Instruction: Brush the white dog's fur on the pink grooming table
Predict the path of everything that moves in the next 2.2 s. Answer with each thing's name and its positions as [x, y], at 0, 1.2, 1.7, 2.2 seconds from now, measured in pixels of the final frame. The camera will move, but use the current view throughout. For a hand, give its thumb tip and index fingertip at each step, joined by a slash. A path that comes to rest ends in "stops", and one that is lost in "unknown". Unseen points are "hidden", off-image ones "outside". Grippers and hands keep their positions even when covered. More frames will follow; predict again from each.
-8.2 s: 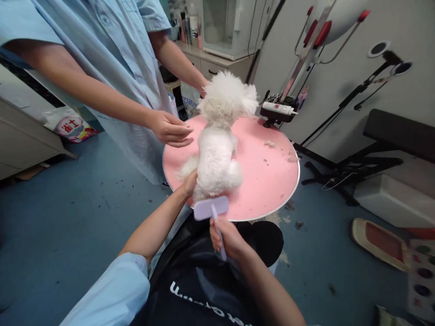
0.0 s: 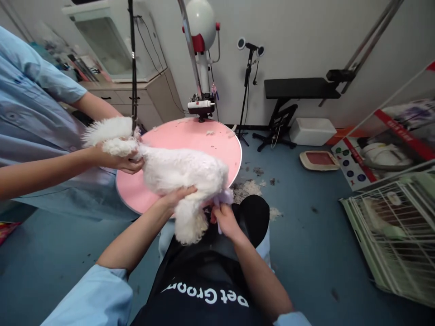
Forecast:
lavender slicker brush: [219, 201] [210, 207] [206, 229] [211, 221]
left hand: [199, 188]/[200, 191] [191, 190]/[192, 196] [189, 188]/[191, 196] [187, 190]/[187, 199]
right hand: [209, 214]/[211, 220] [199, 223]/[201, 229] [200, 222]/[202, 228] [205, 224]/[206, 229]

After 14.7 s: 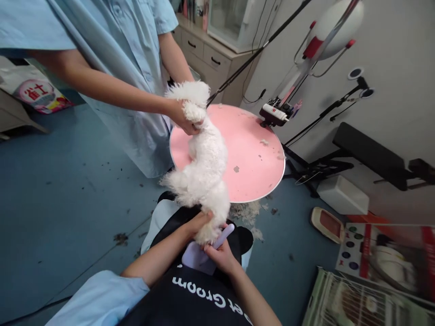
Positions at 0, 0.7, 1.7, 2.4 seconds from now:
lavender slicker brush: [203, 254] [217, 218] [227, 216] [233, 207]
left hand: [214, 208]/[218, 220] [203, 225]/[206, 217] [204, 222]/[205, 213] [197, 217]/[202, 215]
right hand: [204, 245]/[205, 237] [209, 219]/[213, 209] [218, 217]/[223, 209] [223, 212]/[230, 204]

